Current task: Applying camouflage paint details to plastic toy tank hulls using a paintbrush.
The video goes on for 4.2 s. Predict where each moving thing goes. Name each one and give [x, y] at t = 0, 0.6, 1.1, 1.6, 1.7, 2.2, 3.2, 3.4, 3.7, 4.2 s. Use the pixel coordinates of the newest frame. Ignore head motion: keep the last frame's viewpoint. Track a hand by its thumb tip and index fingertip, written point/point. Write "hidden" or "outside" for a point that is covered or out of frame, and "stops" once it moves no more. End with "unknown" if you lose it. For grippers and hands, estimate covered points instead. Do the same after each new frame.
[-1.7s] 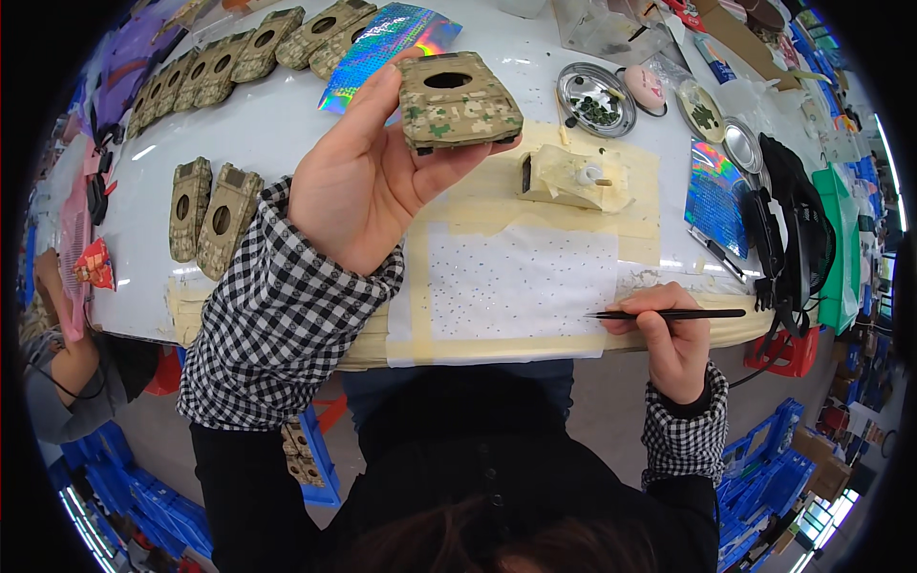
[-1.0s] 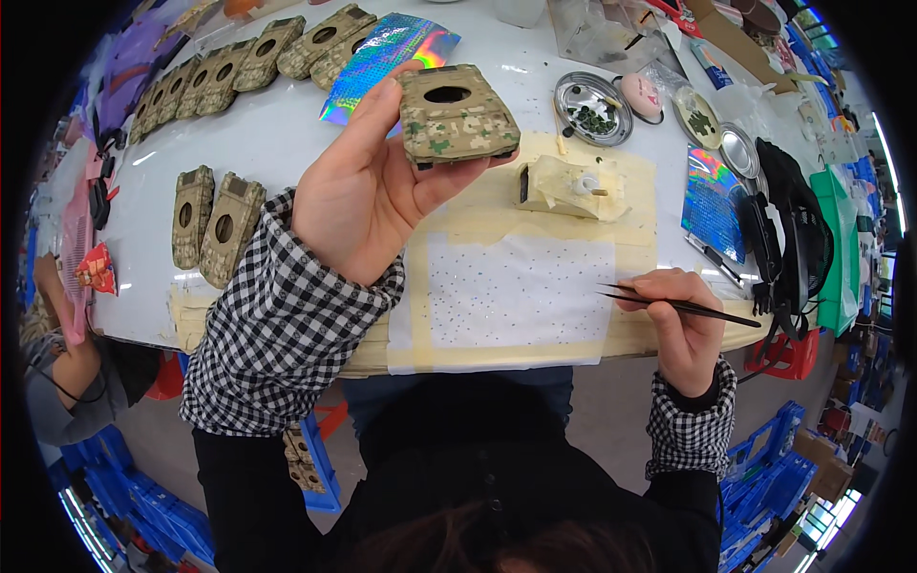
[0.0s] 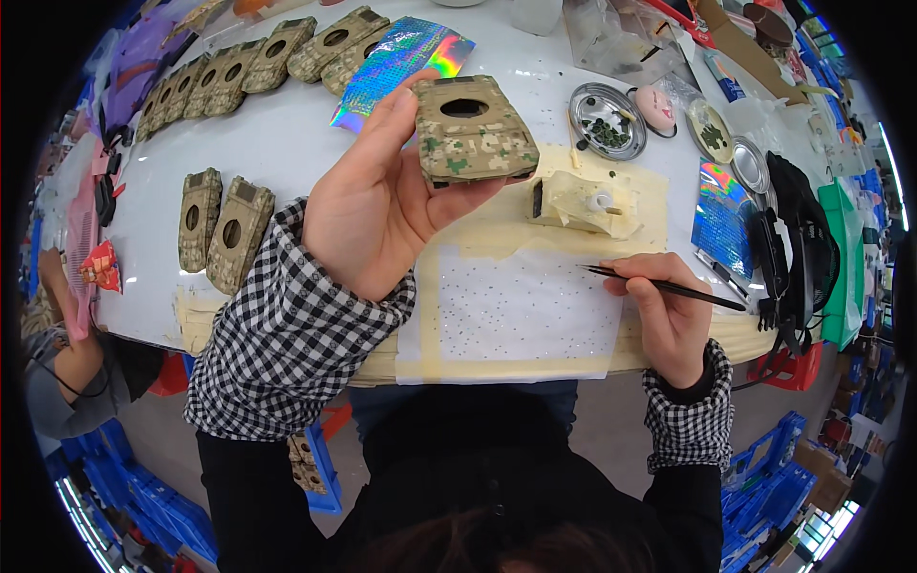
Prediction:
camouflage toy tank hull: [474, 130] [473, 130] [474, 131] [474, 132] [479, 139] [502, 172] [508, 179] stops
black tweezers: [665, 285] [662, 271] [662, 272] [682, 271] [713, 268] [692, 192] [671, 196] stops
right hand: [627, 279]/[618, 268] [633, 268]/[620, 262] [632, 270]/[619, 263] [663, 262]/[648, 260] [700, 261]/[680, 255] [650, 197]/[608, 176] [588, 202]/[571, 180] stops

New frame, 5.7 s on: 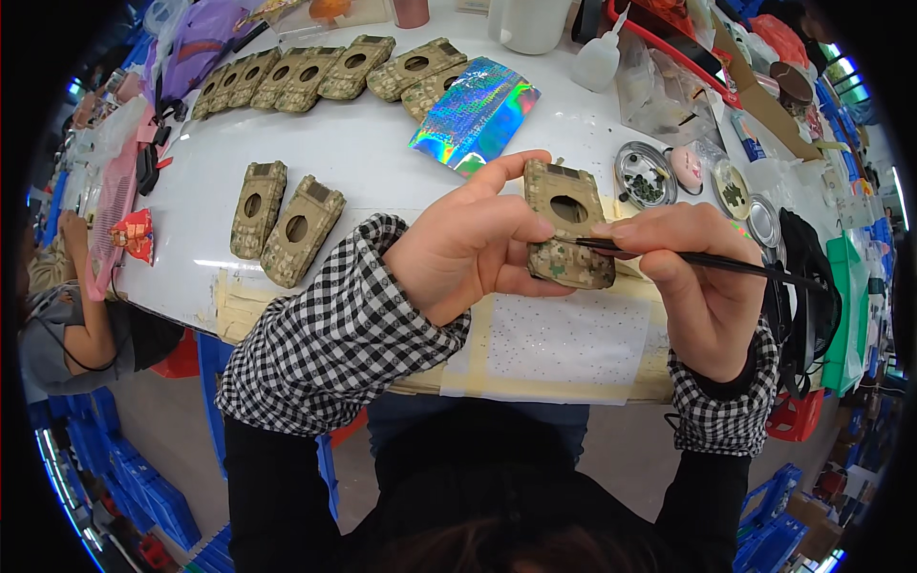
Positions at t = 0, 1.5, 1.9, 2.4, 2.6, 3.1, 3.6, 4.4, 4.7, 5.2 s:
camouflage toy tank hull: [569, 223] [563, 232] [563, 232] [567, 229] [575, 221] [582, 210] [567, 203] [576, 225] stops
black tweezers: [693, 258] [704, 264] [704, 266] [711, 261] [722, 255] [728, 246] [719, 293] [729, 252] [712, 258] [707, 257]
small needle applicator with a yellowish handle: [653, 257] [653, 257] [653, 257] [653, 257] [653, 257] [653, 257] [653, 257] [678, 234] [657, 234] [651, 232]
left hand: [540, 214]/[551, 164] [533, 239]/[558, 174] [527, 246]/[558, 175] [532, 216]/[564, 169] [529, 195]/[564, 158] [529, 165]/[563, 155] [519, 157]/[554, 153] [536, 178]/[562, 170] [538, 182]/[561, 173] unknown
right hand: [634, 260]/[622, 237] [655, 270]/[641, 239] [652, 270]/[637, 240] [671, 263]/[648, 234] [688, 261]/[665, 225] [695, 251]/[673, 213] [688, 272]/[695, 252] [673, 237]/[686, 217] [661, 231]/[666, 221] [653, 229]/[660, 220]

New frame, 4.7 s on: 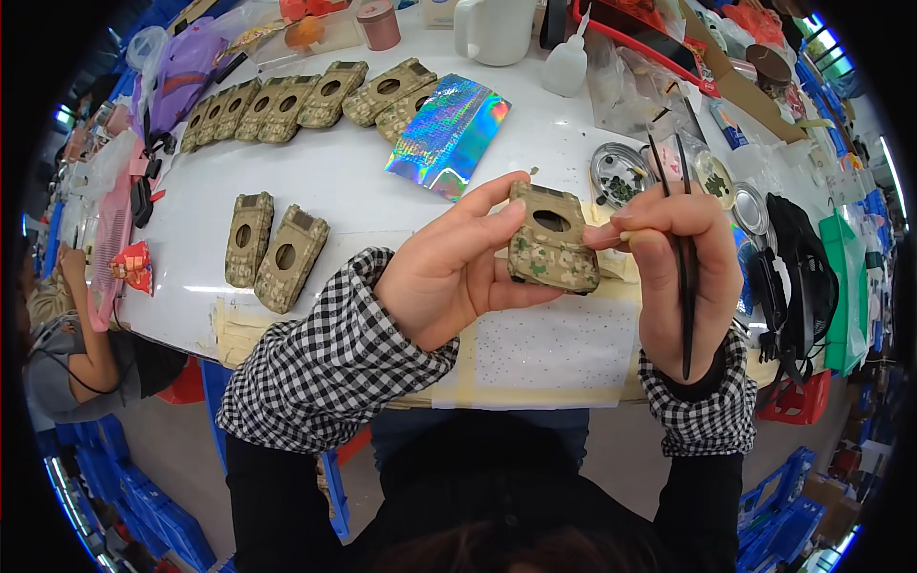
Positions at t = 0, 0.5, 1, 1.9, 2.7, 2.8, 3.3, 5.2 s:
camouflage toy tank hull: [552, 238] [551, 235] [551, 233] [531, 208] [529, 207] [528, 208] hidden hidden
black tweezers: [683, 255] [678, 254] [707, 238] [693, 344] [666, 356] [660, 366] [669, 367] [666, 373]
small needle applicator with a yellowish handle: [623, 236] [619, 235] [657, 230] [623, 256] stops
right hand: [628, 233]/[633, 222] [621, 232]/[627, 222] [666, 225]/[663, 215] [669, 365]/[695, 285] [625, 366]/[623, 357] [622, 373]/[621, 364] [635, 373]/[631, 369] [628, 383]/[627, 377]

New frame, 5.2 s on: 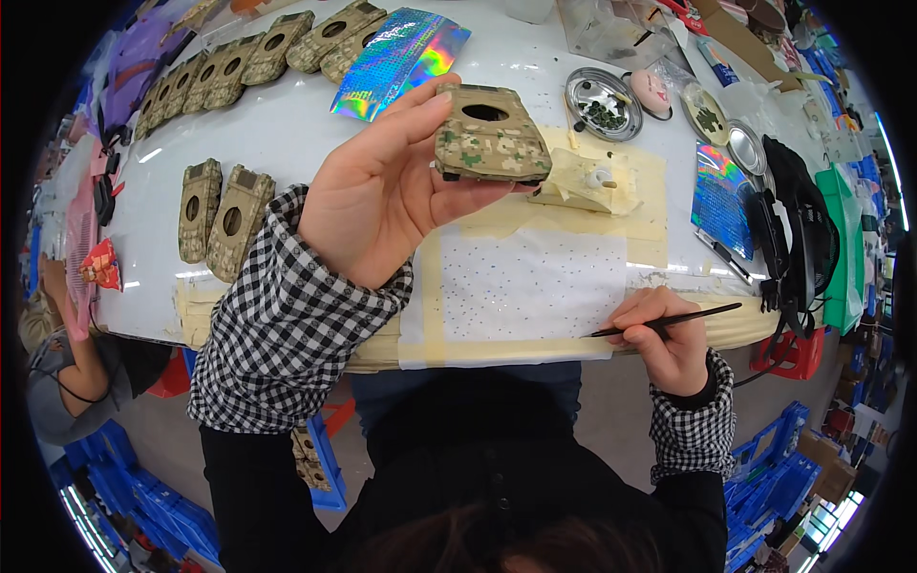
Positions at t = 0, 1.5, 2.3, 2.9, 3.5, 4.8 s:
camouflage toy tank hull: hidden [490, 135] [491, 135] [492, 136] hidden [503, 169]
black tweezers: [665, 321] [658, 323] [656, 321] [654, 319] [656, 320] [659, 175]
right hand: [622, 333]/[621, 326] [614, 335]/[614, 326] [615, 332]/[612, 327] [614, 331]/[611, 326] [617, 331]/[613, 326] [610, 173]/[592, 160]

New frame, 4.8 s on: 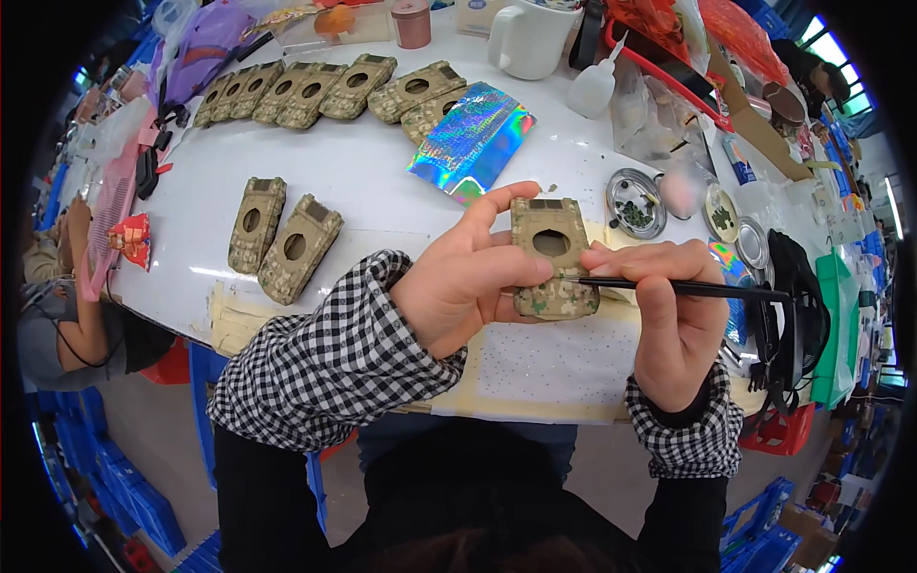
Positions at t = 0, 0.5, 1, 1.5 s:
black tweezers: [676, 288] [673, 291] [671, 300] [669, 308]

